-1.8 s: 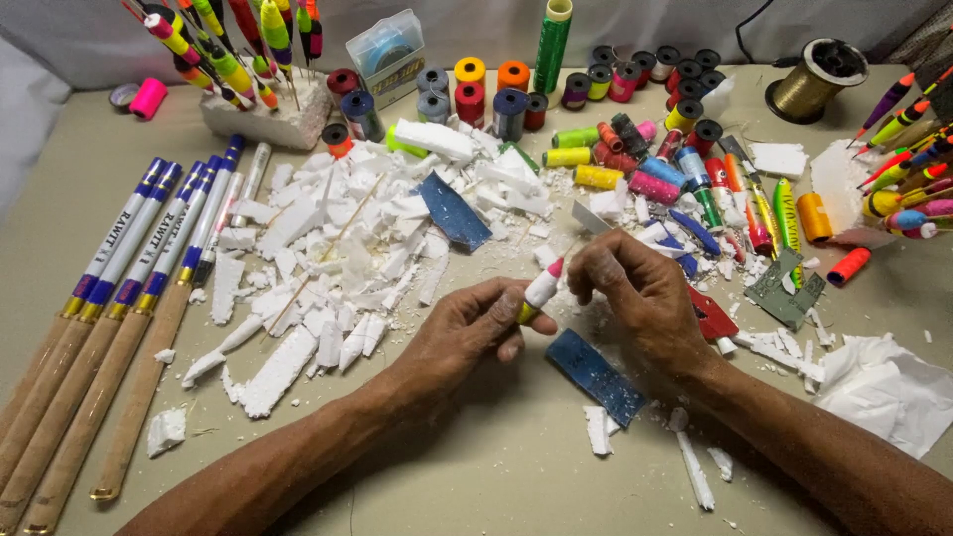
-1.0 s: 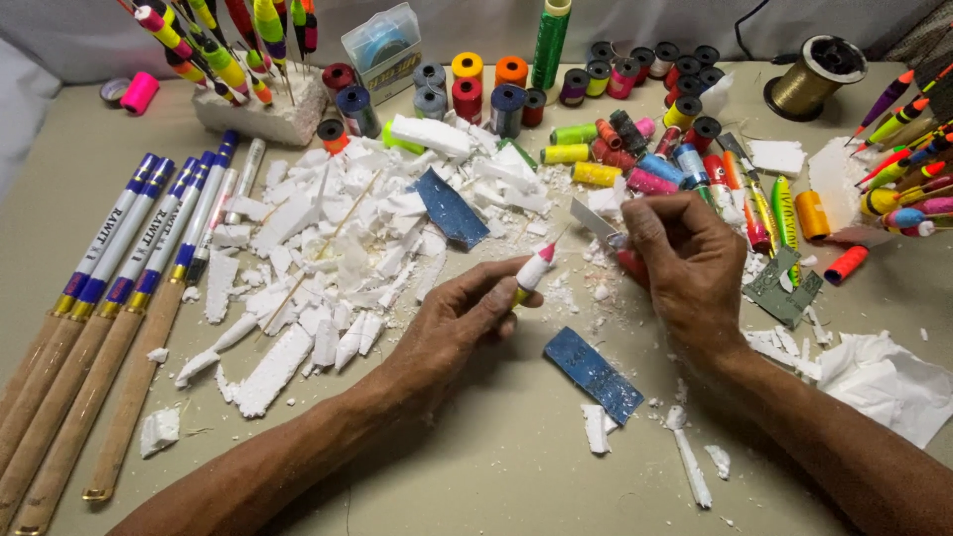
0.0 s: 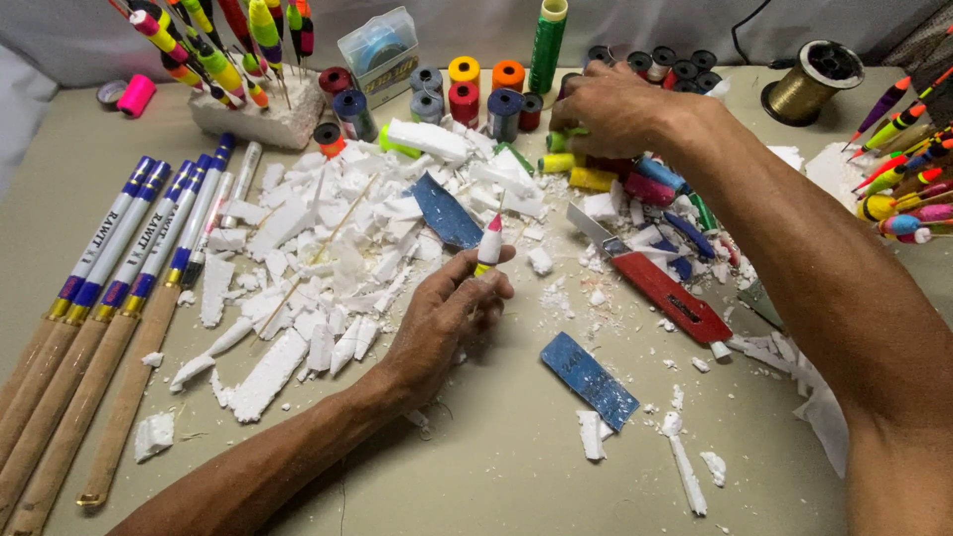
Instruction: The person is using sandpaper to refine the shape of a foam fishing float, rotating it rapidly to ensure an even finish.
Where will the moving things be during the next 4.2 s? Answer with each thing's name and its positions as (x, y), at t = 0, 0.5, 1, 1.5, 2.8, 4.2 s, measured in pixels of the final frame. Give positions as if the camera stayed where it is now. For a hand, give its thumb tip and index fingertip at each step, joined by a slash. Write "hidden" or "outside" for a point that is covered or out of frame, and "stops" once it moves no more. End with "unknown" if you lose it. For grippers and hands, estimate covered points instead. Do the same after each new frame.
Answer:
white foam fishing float with pink and yellow ends: (488, 247) (450, 237) (503, 164) (295, 180) (475, 240) (500, 254)
lime green thread spool: (563, 140) (603, 86) (651, 95) (736, 205) (603, 311) (603, 311)
left hand: (494, 276)/(514, 252) (499, 263)/(498, 238) (558, 193)/(590, 200) (361, 179)/(390, 185) (503, 251)/(515, 267) (522, 263)/(505, 283)
right hand: (564, 149)/(551, 128) (604, 112)/(598, 66) (619, 140)/(619, 75) (717, 226)/(722, 189) (591, 272)/(593, 272) (626, 289)/(628, 278)

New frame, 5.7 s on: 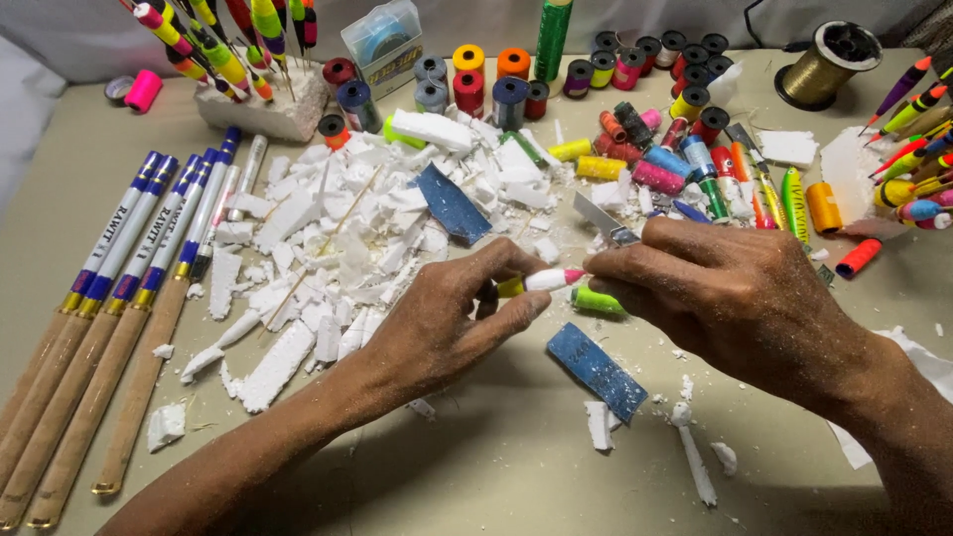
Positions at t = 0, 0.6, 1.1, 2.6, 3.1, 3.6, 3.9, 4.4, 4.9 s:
white foam fishing float with pink and yellow ends: (543, 280) (561, 291) (586, 337) (539, 298) (533, 259) (569, 329) (520, 253) (553, 298) (558, 329)
left hand: (542, 301)/(541, 280) (540, 315)/(546, 294) (553, 354)/(569, 325) (526, 313)/(514, 299) (511, 286)/(501, 268) (541, 351)/(539, 336) (502, 273)/(489, 261) (528, 321)/(514, 311) (533, 350)/(531, 330)
right hand: (611, 287)/(592, 262) (618, 284)/(608, 263) (600, 277)/(586, 265) (579, 293)/(562, 275) (540, 351)/(524, 341) (565, 274)/(549, 264) (538, 357)/(521, 347) (567, 305)/(536, 297) (561, 281)/(547, 269)

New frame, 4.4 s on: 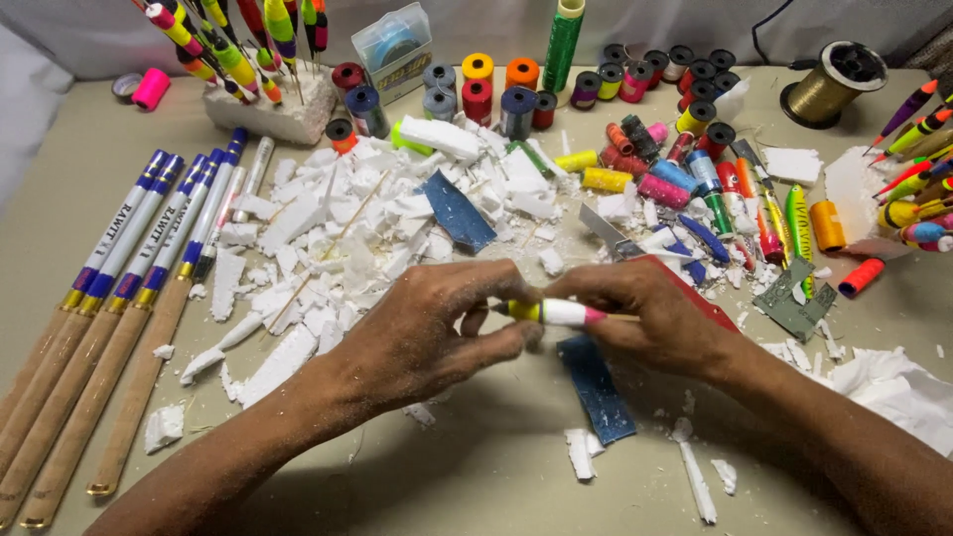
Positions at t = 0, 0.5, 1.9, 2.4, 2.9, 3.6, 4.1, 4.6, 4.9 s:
white foam fishing float with pink and yellow ends: (560, 313) (564, 343) (571, 309) (539, 291) (535, 271) (533, 279) (532, 275) (536, 279) (539, 307)
flat blue sandpaper strip: (597, 389) (597, 389) (597, 389) (597, 389) (628, 432) (625, 417) stops
left hand: (534, 334)/(520, 324) (538, 364)/(537, 343) (540, 326)/(543, 314) (520, 307)/(519, 291) (520, 291)/(517, 264) (517, 293)/(520, 269) (522, 289)/(519, 269) (531, 294)/(531, 272) (527, 320)/(527, 299)
right hand: (571, 318)/(541, 309) (567, 294)/(553, 281) (568, 287)/(554, 277) (569, 314)/(555, 301) (545, 355)/(532, 343) (558, 340)/(543, 327) (548, 348)/(532, 336) (562, 322)/(546, 314) (569, 297)/(560, 287)

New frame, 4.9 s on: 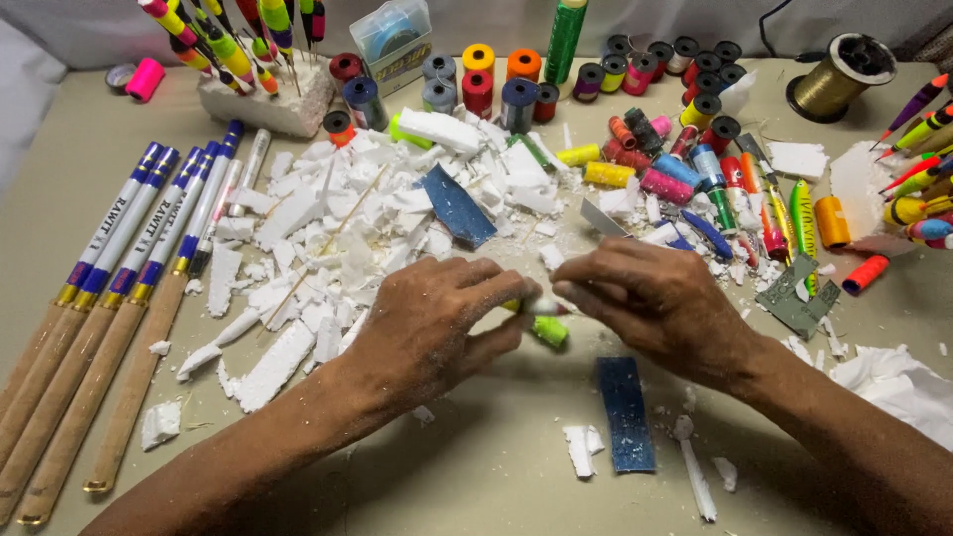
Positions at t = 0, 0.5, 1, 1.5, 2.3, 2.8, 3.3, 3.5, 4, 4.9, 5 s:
white foam fishing float with pink and yellow ends: (539, 307) (532, 286) (521, 266) (525, 269) (539, 302) (530, 289) (527, 277) (558, 321) (552, 315) (528, 256) (528, 276)
left hand: (528, 319)/(528, 298) (522, 293)/(521, 282) (512, 280)/(508, 261) (512, 290)/(519, 259) (522, 318)/(522, 300) (512, 307)/(512, 283) (513, 293)/(508, 269) (539, 338)/(540, 320) (536, 330)/(533, 312) (514, 282)/(508, 257) (515, 291)/(512, 272)
right hand: (570, 297)/(561, 286) (563, 311)/(550, 296) (549, 340)/(540, 329) (541, 331)/(533, 323) (575, 292)/(562, 279) (569, 301)/(557, 287) (552, 322)/(540, 311) (565, 280)/(551, 268) (567, 276)/(559, 263) (545, 335)/(532, 320) (566, 288)/(554, 280)

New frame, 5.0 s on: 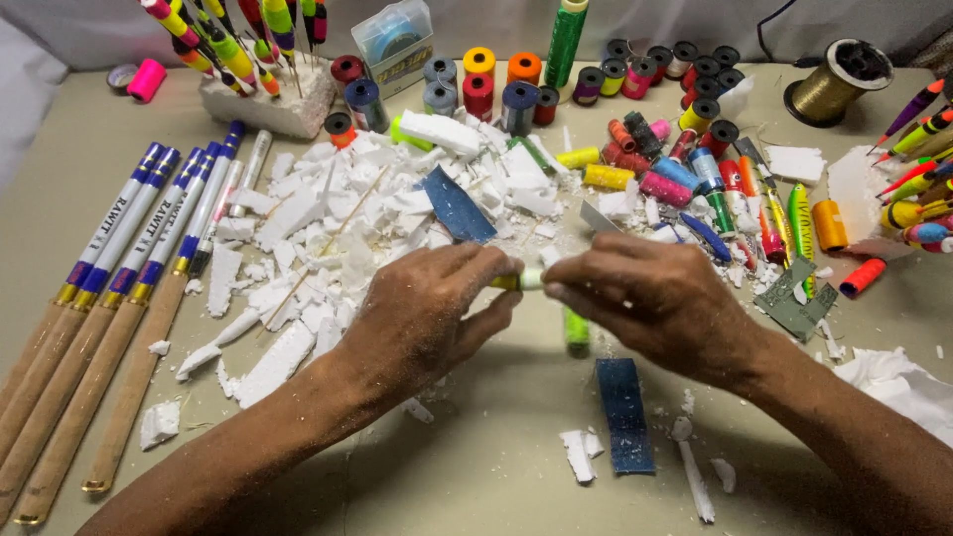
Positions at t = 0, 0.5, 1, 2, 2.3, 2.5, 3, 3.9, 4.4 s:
white foam fishing float with pink and yellow ends: (527, 280) (524, 267) (528, 265) (554, 294) (531, 285) (559, 312) (557, 312) (538, 275) (538, 270)
left hand: (515, 294)/(512, 275) (507, 283)/(501, 265) (509, 286)/(504, 262) (534, 315)/(537, 290) (518, 303)/(516, 280) (540, 331)/(537, 309) (534, 330)/(534, 303) (519, 298)/(519, 271) (517, 291)/(514, 267)
right hand: (565, 292)/(553, 283) (546, 329)/(535, 318) (541, 339)/(531, 326) (564, 304)/(549, 296) (554, 308)/(547, 298) (570, 274)/(559, 267) (575, 271)/(569, 262) (549, 336)/(538, 328) (557, 329)/(543, 324)

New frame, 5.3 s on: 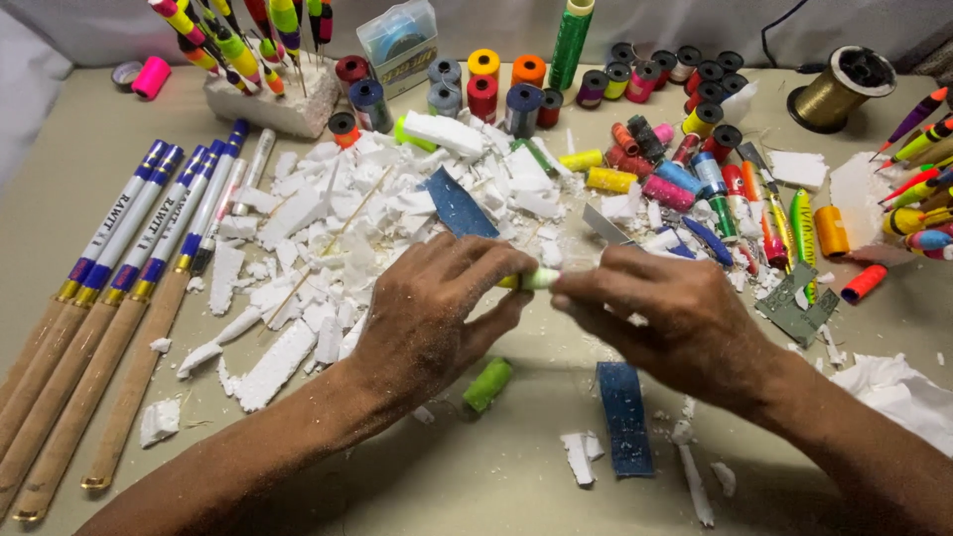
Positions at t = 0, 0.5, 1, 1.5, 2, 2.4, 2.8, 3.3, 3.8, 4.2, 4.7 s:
white foam fishing float with pink and yellow ends: (536, 278) (532, 271) (542, 281) (556, 298) (548, 281) (548, 277) (552, 294) (533, 250) (542, 249) (545, 256) (527, 251)
left hand: (527, 290)/(527, 269) (519, 285)/(519, 267) (526, 298)/(531, 274) (541, 315)/(545, 295) (538, 300)/(537, 272) (538, 297)/(542, 269) (541, 312)/(522, 283) (521, 267)/(527, 249) (525, 263)/(542, 252) (525, 270)/(549, 254) (510, 268)/(520, 242)
right hand: (573, 306)/(559, 294) (544, 348)/(532, 339) (553, 325)/(544, 316) (570, 276)/(559, 271) (552, 313)/(537, 287) (597, 279)/(566, 253) (550, 305)/(549, 272) (556, 308)/(561, 291) (536, 341)/(528, 326) (563, 301)/(565, 234) (557, 328)/(548, 313)

